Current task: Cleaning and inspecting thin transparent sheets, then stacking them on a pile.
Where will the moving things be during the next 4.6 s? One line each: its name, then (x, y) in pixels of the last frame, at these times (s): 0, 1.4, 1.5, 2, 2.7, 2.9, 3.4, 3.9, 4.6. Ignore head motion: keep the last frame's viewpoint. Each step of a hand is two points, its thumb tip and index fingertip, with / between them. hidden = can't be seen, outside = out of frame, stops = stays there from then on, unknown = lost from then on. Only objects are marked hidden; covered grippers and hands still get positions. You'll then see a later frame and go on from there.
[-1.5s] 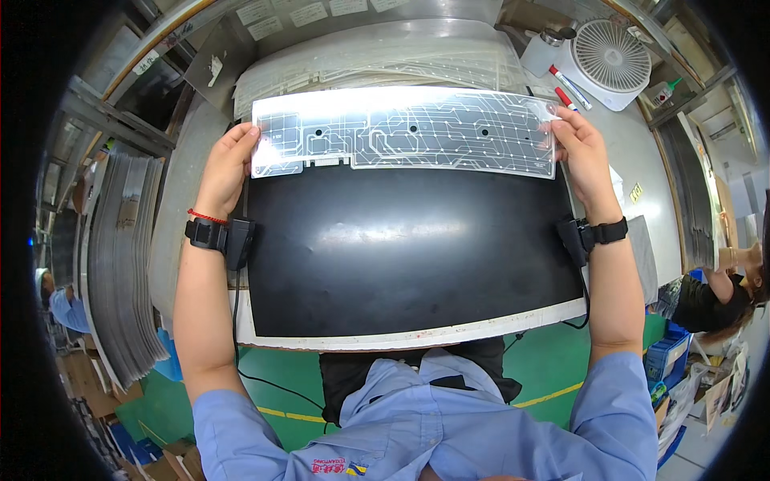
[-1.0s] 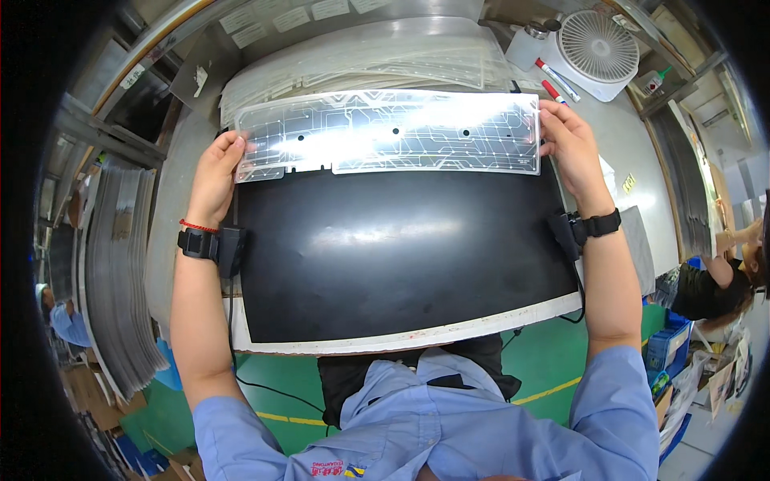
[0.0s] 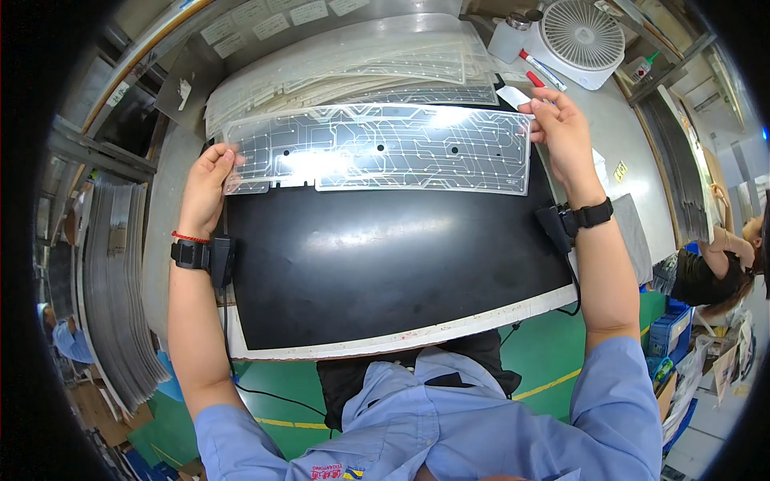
transparent keyboard circuit sheet: (378, 148) (371, 111) (371, 111) (373, 111) (366, 102) (368, 84) (385, 115) (384, 138) (383, 141)
left hand: (230, 152)/(238, 149) (220, 146)/(230, 142) (220, 146)/(230, 142) (220, 146)/(230, 144) (212, 144)/(221, 140) (210, 145)/(216, 140) (222, 151)/(231, 138) (239, 150)/(244, 141) (247, 163)/(244, 148)
right hand: (537, 100)/(528, 93) (530, 99)/(513, 108) (531, 99)/(514, 109) (532, 101)/(517, 104) (530, 103)/(517, 94) (535, 105)/(529, 93) (546, 104)/(536, 98) (533, 103)/(524, 93) (535, 103)/(527, 96)

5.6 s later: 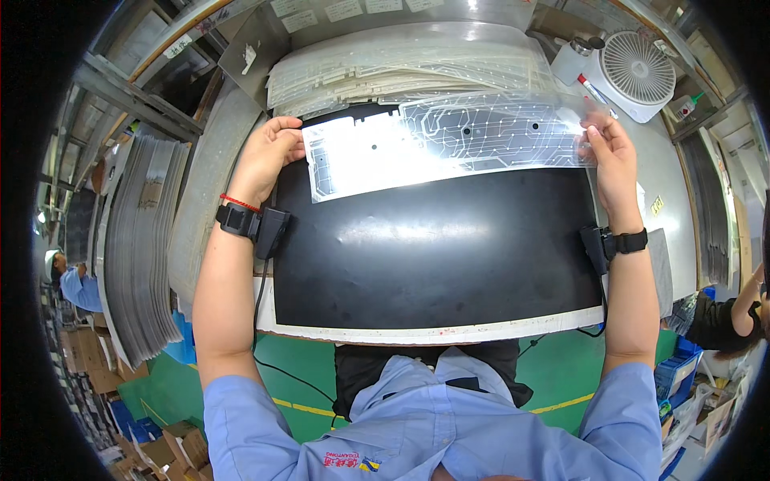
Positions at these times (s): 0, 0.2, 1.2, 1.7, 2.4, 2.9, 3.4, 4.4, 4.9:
transparent keyboard circuit sheet: (448, 137) (448, 138) (450, 138) (449, 136) (448, 105) (444, 92) (416, 78) hidden hidden
left hand: (300, 133)/(301, 124) (303, 134)/(304, 126) (306, 138)/(305, 124) (302, 127)/(311, 130) (280, 122)/(285, 110) (275, 112)/(280, 102) (241, 101)/(254, 98) (105, 339)/(110, 334) (123, 219)/(98, 203)
right hand: (591, 127)/(584, 116) (591, 127)/(585, 115) (592, 128)/(585, 117) (591, 128)/(585, 118) (602, 131)/(603, 124) (603, 132)/(600, 115) (606, 122)/(594, 135) (575, 114)/(567, 109) (579, 129)/(572, 126)

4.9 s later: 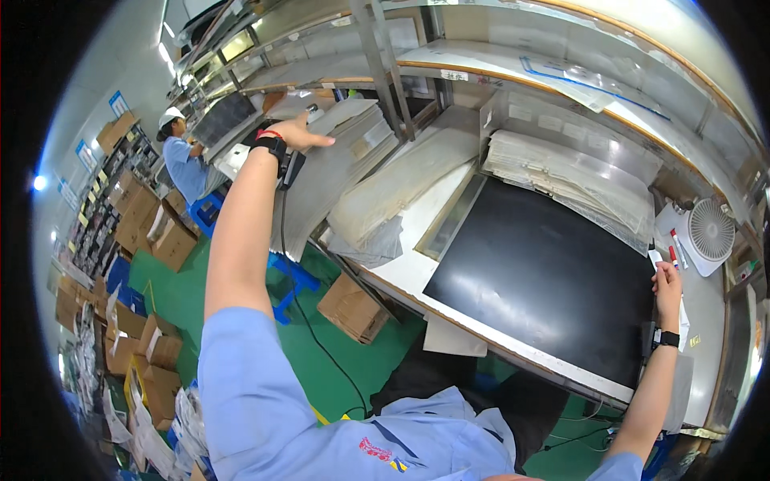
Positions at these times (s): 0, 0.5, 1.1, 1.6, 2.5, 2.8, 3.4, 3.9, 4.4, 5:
bundle of translucent circuit sheets: (310, 162) (315, 158) (311, 153) (316, 153) (345, 136) (555, 173) (558, 305) (559, 297) stops
left hand: (330, 143)/(305, 114) (328, 142)/(308, 120) (331, 128)/(305, 109) (337, 127)/(315, 112) outside (521, 106)/(499, 94) (505, 246)/(507, 223) (497, 247)/(509, 230) (504, 240)/(513, 226) (504, 230)/(510, 227)
right hand: (660, 269)/(657, 266) (659, 271)/(654, 270) (658, 272)/(654, 271) (659, 277)/(655, 275) (651, 260)/(651, 249) (571, 328)/(608, 271) (621, 345)/(618, 314) (574, 340)/(576, 268) (570, 327)/(584, 262) (584, 281)/(589, 273)

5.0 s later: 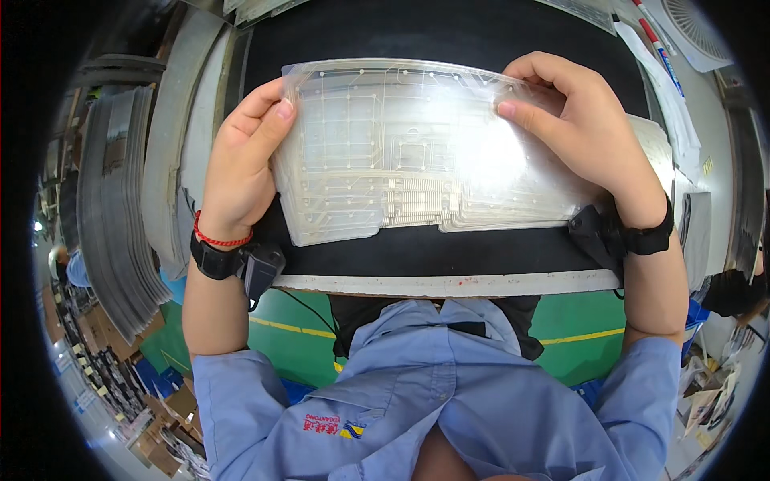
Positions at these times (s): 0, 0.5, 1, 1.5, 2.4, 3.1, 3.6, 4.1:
bundle of translucent circuit sheets: (467, 149) (472, 146) (472, 135) (470, 136) (472, 128) stops
right hand: (508, 109)/(512, 87) (511, 104)/(510, 68) (518, 102)/(526, 71) (517, 99)/(528, 73) (514, 107)/(529, 71) (519, 103)/(532, 70) (525, 96)/(540, 64) (525, 102)/(538, 71)

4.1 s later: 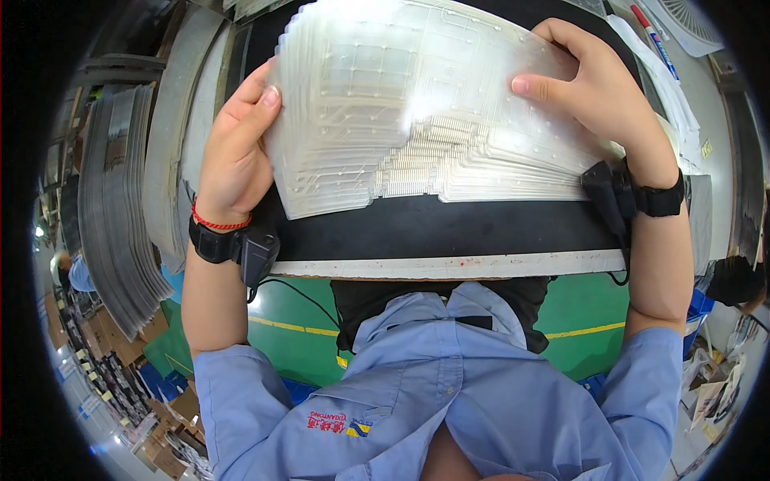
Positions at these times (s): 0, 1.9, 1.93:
bundle of translucent circuit sheets: (463, 106) (377, 122) (357, 117)
left hand: (275, 89)/(303, 61) (200, 168)/(200, 133) (179, 179)/(181, 147)
right hand: (519, 83)/(531, 54) (575, 87)/(607, 23) (600, 87)/(643, 39)

